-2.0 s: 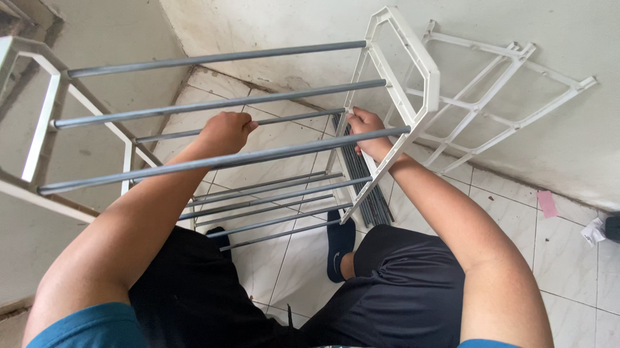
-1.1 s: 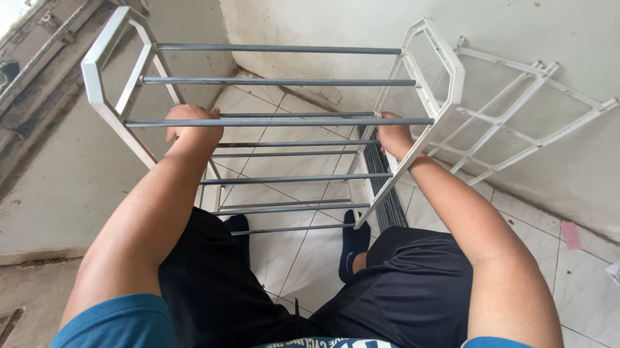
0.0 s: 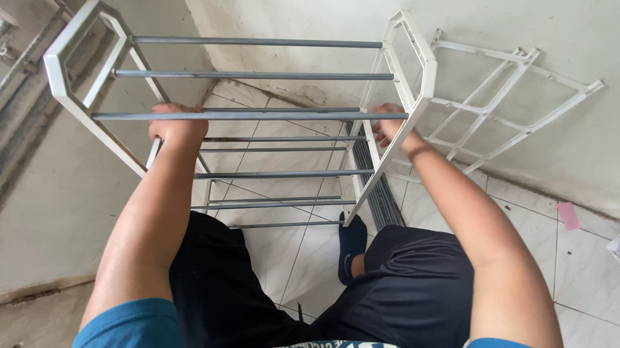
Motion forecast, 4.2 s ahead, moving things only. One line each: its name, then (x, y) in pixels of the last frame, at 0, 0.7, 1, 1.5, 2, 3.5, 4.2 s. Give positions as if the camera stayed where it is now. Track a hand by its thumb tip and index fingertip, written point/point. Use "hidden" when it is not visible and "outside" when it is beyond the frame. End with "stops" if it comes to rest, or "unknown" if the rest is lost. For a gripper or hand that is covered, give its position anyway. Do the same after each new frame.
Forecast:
white shoe rack with grey rods: (269, 138) (268, 138) (263, 131) (257, 136) (253, 127) (255, 124) (259, 125)
left hand: (202, 96)/(167, 110) (203, 114)/(174, 107) (231, 122)/(212, 124) (50, 86)/(22, 79) (79, 89)/(103, 79) (103, 68)/(135, 51) (58, 59)/(133, 49)
right hand: (373, 95)/(368, 101) (306, 109)/(311, 77) (300, 107)/(311, 80) (279, 113)/(293, 97) (275, 92)/(311, 93) (266, 93)/(272, 85) (256, 101)/(265, 92)

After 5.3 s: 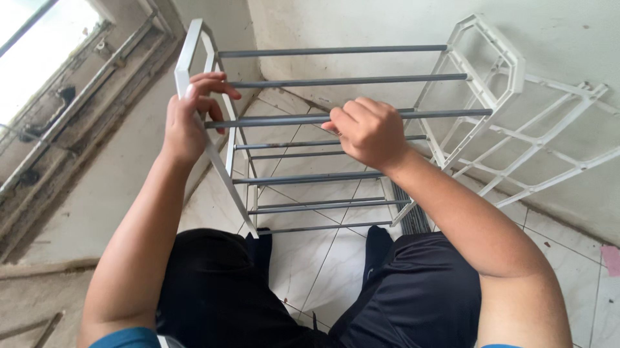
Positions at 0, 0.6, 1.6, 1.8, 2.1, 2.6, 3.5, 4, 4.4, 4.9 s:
white shoe rack with grey rods: (325, 142) (322, 140) (333, 143) (332, 141) (326, 144) (315, 154) (312, 154) (307, 154) (306, 150) (302, 144)
left hand: (192, 91)/(229, 103) (221, 106)/(226, 119) (213, 93)/(223, 83) (194, 73)/(178, 54) (349, 135)/(356, 116) (410, 142)/(401, 136) (383, 146)/(363, 128) (369, 150)/(350, 142) (371, 140)/(355, 116) (94, 62)/(85, 38)
right hand: (325, 120)/(344, 125) (328, 114)/(344, 121) (508, 85)/(490, 78) (516, 85)/(476, 85) (512, 88)/(468, 95) (472, 106)/(442, 95) (470, 96)/(432, 109) (468, 89)/(441, 111) (457, 87)/(440, 102) (468, 73)/(447, 92)

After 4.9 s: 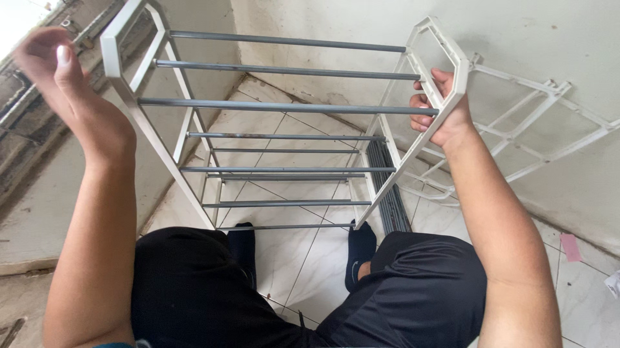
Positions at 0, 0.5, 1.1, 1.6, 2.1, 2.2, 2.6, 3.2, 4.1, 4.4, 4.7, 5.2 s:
white shoe rack with grey rods: (283, 137) (283, 135) (308, 141) (307, 155) (294, 160) (293, 160) (295, 159) (295, 159) (294, 154) (297, 161) (307, 161) (316, 172)
left hand: (66, 47)/(55, 22) (106, 48)/(119, 29) (170, 67)/(191, 54) (176, 62)/(182, 60) (184, 70)/(196, 95) (185, 70)/(196, 95) (186, 78)/(197, 96) (183, 71)/(194, 93) (181, 65)/(195, 85) (170, 58)/(185, 81) (121, 48)/(128, 63) (331, 128)/(306, 126)
right hand: (438, 69)/(419, 87) (450, 70)/(425, 87) (544, 67)/(512, 70) (314, 122)/(314, 97) (307, 125)/(321, 115) (303, 122)/(313, 107) (305, 117)/(313, 116) (303, 124)/(308, 107) (300, 110)/(316, 111) (312, 117)/(312, 90) (610, 79)/(588, 74) (467, 100)/(436, 119)

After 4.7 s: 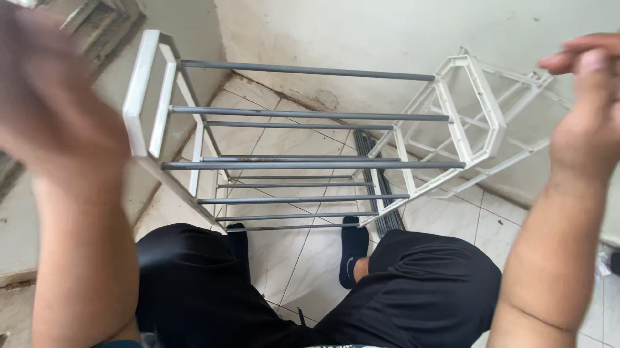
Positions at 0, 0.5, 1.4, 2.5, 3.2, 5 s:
white shoe rack with grey rods: (300, 159) (308, 170) (303, 163) (291, 157) (290, 146) (296, 159)
left hand: (101, 49)/(109, 64) (322, 125)/(296, 124) (331, 124)/(292, 134) (109, 1)/(155, 9) outside/(199, 24) (80, 6)/outside
right hand: (589, 70)/(569, 65) (453, 93)/(423, 113) (441, 82)/(429, 108) (304, 57)/(308, 39) (297, 64)/(300, 71) (493, 64)/(479, 62)

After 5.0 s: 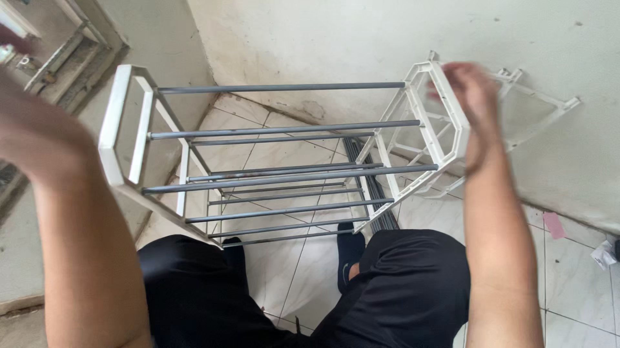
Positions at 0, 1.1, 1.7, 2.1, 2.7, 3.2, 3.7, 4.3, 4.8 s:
left hand: (61, 59)/(83, 39) (304, 93)/(276, 109) (174, 34)/(173, 28) (92, 50)/(159, 56) (131, 55)/(170, 63) (57, 64)/(140, 52) (82, 73)/(152, 66) (71, 84)/(131, 64) (82, 86)/(143, 71)
right hand: (459, 69)/(446, 68) (407, 120)/(391, 84) (410, 115)/(394, 82) (425, 81)/(396, 74) (413, 89)/(395, 74) (446, 81)/(409, 78) (439, 81)/(405, 75) (444, 87)/(410, 73) (447, 89)/(412, 77)

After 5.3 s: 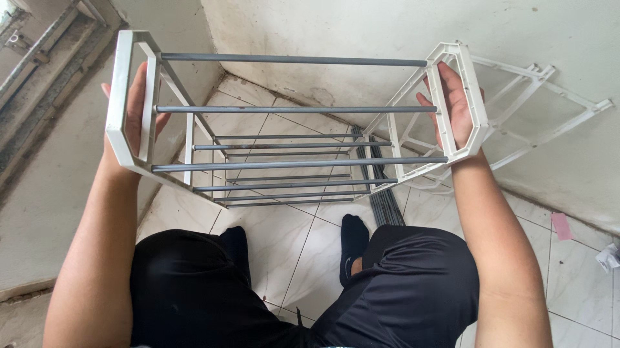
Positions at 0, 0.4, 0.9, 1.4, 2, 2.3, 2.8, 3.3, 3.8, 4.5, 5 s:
white shoe rack with grey rods: (291, 146) (290, 145) (290, 154) (303, 173) (324, 247) (305, 201) (259, 184) (197, 178) (170, 166) (149, 163) (138, 163)
left hand: (115, 78)/(154, 50) (110, 76)/(146, 44) (101, 90)/(146, 55) (95, 116)/(158, 80) (323, 254)/(317, 167) (309, 215)/(313, 137) (272, 177)/(255, 118) (236, 152)/(194, 98) (215, 128)/(157, 82) (203, 117)/(135, 71) (300, 124)/(283, 89)
right hand: (476, 79)/(438, 63) (476, 78)/(436, 62) (468, 88)/(433, 69) (473, 98)/(454, 91) (423, 245)/(441, 202) (367, 209)/(380, 139) (372, 175)/(387, 143) (367, 179)/(380, 155) (371, 175)/(382, 151) (352, 173)/(359, 150) (399, 196)/(410, 180)

